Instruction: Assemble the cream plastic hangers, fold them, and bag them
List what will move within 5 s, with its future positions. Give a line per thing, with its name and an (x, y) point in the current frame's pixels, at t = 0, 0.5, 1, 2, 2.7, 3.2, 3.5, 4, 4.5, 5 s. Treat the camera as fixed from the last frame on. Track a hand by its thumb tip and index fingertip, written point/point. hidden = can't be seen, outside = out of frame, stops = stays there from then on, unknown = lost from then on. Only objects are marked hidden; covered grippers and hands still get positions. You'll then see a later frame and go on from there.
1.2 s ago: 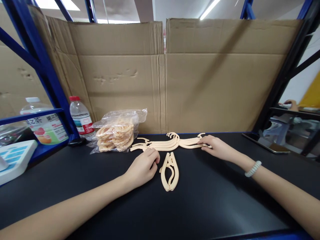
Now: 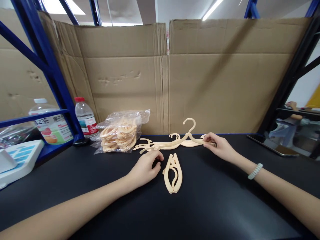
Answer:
cream plastic folding hanger: (173, 175) (173, 175) (173, 175) (173, 175) (173, 175) (173, 175) (173, 175) (167, 173) (168, 168) (169, 167)
cream plastic folding hanger: (188, 135) (183, 139) (179, 141) (181, 147) (179, 166) (180, 157) (178, 156) (181, 159) (190, 162) (186, 168)
left hand: (158, 163)/(163, 162) (159, 154)/(158, 142) (160, 152)/(159, 151) (158, 147)/(156, 147) (168, 155)/(167, 153) (173, 162)/(174, 155) (171, 160)/(173, 154) (172, 167)/(179, 157) (154, 184)/(179, 179) (169, 185)/(182, 175)
right hand: (204, 144)/(205, 143) (204, 145)/(201, 145) (203, 145)/(201, 146) (204, 141)/(200, 135) (190, 168)/(180, 161) (190, 168)/(179, 152) (190, 175)/(179, 153) (191, 171)/(178, 155) (194, 173)/(184, 156) (195, 183)/(182, 164)

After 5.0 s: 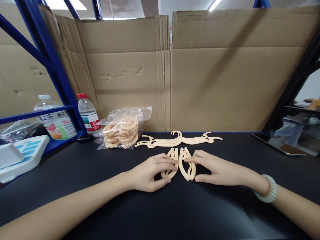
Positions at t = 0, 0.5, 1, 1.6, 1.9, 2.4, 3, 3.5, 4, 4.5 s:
cream plastic folding hanger: (181, 142) (181, 142) (181, 142) (181, 142) (181, 142) (181, 142) (181, 142) (183, 138) (189, 128) (186, 131)
left hand: (170, 181)/(183, 172) (171, 182)/(182, 172) (173, 184)/(180, 169) (174, 183)/(179, 168) (171, 168)/(175, 158) (157, 156)/(161, 154) (158, 154)/(160, 152) (159, 155)/(161, 155) (156, 152)/(159, 147) (158, 150)/(156, 134)
right hand: (196, 180)/(184, 161) (194, 178)/(183, 158) (194, 177)/(184, 163) (196, 178)/(186, 167) (196, 177)/(185, 162) (202, 154)/(198, 153) (207, 144)/(202, 142) (205, 142)/(205, 144) (208, 138)/(206, 137) (207, 140)/(205, 140)

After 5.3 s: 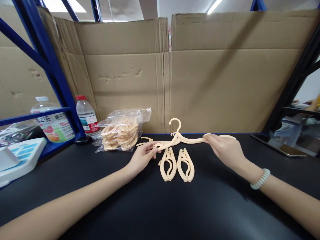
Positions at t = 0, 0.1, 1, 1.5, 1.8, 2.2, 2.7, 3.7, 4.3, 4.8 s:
cream plastic folding hanger: (168, 165) (168, 165) (168, 165) (168, 165) (168, 165) (168, 165) (168, 165) (167, 160) (161, 159) (161, 161)
cream plastic folding hanger: (186, 165) (186, 165) (186, 165) (186, 165) (186, 165) (186, 165) (186, 165) (184, 165) (177, 161) (176, 161)
cream plastic folding hanger: (178, 135) (178, 135) (181, 148) (179, 165) (180, 164) (181, 157) (181, 159) (199, 160) (194, 162) (193, 162)
left hand: (160, 148)/(161, 144) (160, 148)/(161, 144) (161, 147)/(161, 146) (168, 153)/(167, 146) (168, 153)/(165, 148) (172, 161)/(173, 153) (175, 166)/(177, 155) (180, 198)/(192, 175) (177, 188)/(183, 170) (175, 187)/(183, 168)
right hand: (208, 140)/(205, 139) (210, 139)/(206, 138) (207, 138)/(204, 134) (193, 156)/(189, 154) (191, 165)/(181, 158) (192, 163)/(182, 150) (194, 170)/(181, 153) (200, 162)/(195, 156) (197, 172)/(188, 159) (196, 171)/(188, 158)

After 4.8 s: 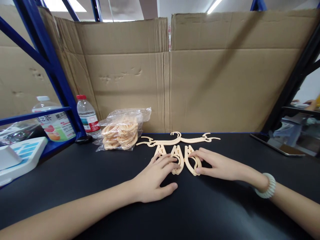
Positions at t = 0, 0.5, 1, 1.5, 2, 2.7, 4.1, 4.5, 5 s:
cream plastic folding hanger: (181, 141) (181, 141) (181, 141) (181, 140) (182, 136) (187, 125) (177, 133) (181, 151) (180, 166)
left hand: (175, 185)/(182, 167) (149, 154)/(155, 154) (147, 155)/(153, 155) (147, 155)/(154, 155) (144, 153)/(153, 150) (153, 145)/(153, 140) (157, 144)/(158, 140) (160, 145)/(158, 144) (168, 151)/(165, 144)
right hand: (195, 170)/(188, 158) (202, 149)/(200, 147) (206, 145)/(200, 140) (203, 145)/(198, 142) (202, 142)/(202, 144) (207, 138)/(205, 138) (206, 139)/(202, 133) (207, 136)/(203, 132) (192, 159)/(185, 159)

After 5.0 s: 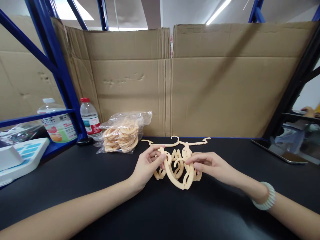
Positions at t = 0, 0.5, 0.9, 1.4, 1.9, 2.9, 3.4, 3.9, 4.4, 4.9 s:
cream plastic folding hanger: (160, 167) (160, 167) (160, 167) (160, 167) (160, 167) (160, 167) (160, 161) (158, 159) stops
cream plastic folding hanger: (195, 167) (195, 167) (195, 167) (195, 167) (195, 167) (195, 167) (192, 165) (189, 164) (189, 164) (187, 162)
cream plastic folding hanger: (179, 171) (180, 164) (181, 165) (181, 165) (183, 166) (207, 164) (206, 163) (202, 160) (201, 160) (200, 158)
left hand: (167, 155)/(165, 147) (172, 164)/(171, 159) (175, 169)/(177, 159) (174, 170)/(177, 158) (174, 176)/(182, 161) (170, 174)/(177, 164) (179, 192)/(185, 167) (176, 190)/(181, 167) (175, 191)/(181, 167) (174, 187)/(179, 165)
right hand: (192, 164)/(185, 164) (192, 170)/(181, 157) (193, 175)/(181, 160) (196, 169)/(187, 165) (196, 171)/(182, 163) (204, 167)/(201, 160) (200, 196)/(192, 162) (194, 183)/(188, 160) (197, 176)/(187, 167) (193, 171)/(186, 161)

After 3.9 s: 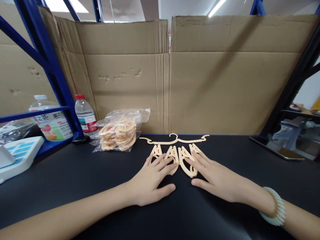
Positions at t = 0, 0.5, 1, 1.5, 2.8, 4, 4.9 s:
cream plastic folding hanger: (177, 140) (177, 140) (177, 140) (177, 140) (183, 133) (177, 136) (175, 135)
left hand: (174, 189)/(179, 165) (174, 189)/(179, 165) (172, 186)/(178, 163) (171, 183)/(177, 163) (165, 164)/(169, 163) (158, 152)/(157, 140) (157, 151)/(158, 145)
right hand: (193, 181)/(186, 158) (196, 173)/(185, 165) (192, 169)/(184, 159) (196, 169)/(188, 153) (204, 140)/(204, 142) (203, 147)/(198, 148) (209, 141)/(201, 139)

